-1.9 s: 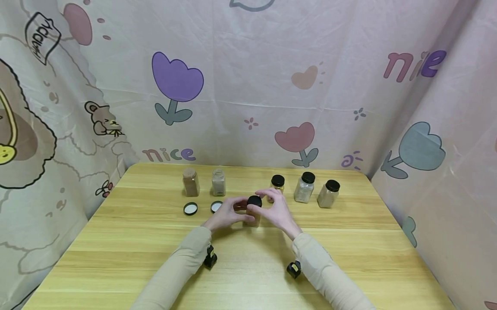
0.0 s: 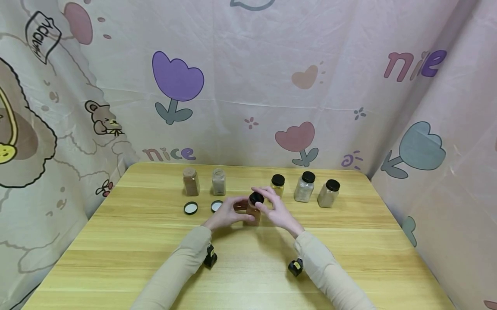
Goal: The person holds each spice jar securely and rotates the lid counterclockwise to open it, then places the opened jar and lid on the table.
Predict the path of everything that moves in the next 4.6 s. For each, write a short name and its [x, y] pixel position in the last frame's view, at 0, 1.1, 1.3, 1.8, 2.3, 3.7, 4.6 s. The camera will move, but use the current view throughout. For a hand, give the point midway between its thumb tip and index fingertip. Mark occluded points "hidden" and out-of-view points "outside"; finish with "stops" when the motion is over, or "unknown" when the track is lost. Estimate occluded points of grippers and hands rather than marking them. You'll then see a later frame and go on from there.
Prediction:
glass jar of red spice: [254, 213] [254, 211] [253, 211] [250, 206] [247, 197] [245, 184] [244, 183]
black screw lid: [256, 198] [265, 195] [268, 195] [267, 198] [264, 201] [260, 204] [257, 206]
left hand: [250, 211] [249, 211] [249, 211] [245, 205] [241, 195] [238, 180] [224, 188]
right hand: [248, 197] [261, 192] [263, 192] [264, 196] [261, 199] [257, 202] [253, 205]

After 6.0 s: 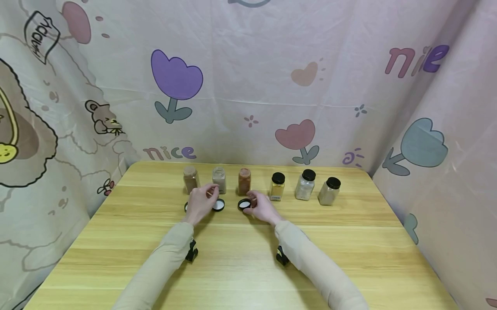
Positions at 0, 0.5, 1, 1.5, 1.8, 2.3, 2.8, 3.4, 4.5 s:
yellow spice jar with black lid: [277, 186] [277, 186] [277, 186] [277, 186] [277, 186] [277, 186] [276, 186] [275, 189] [268, 209]
left hand: [212, 189] [212, 188] [224, 189] [249, 191] [258, 191] [264, 189] [270, 185] [272, 187] [263, 210]
right hand: [239, 204] [240, 205] [254, 210] [277, 206] [283, 202] [290, 196] [291, 196] [289, 197] [267, 201]

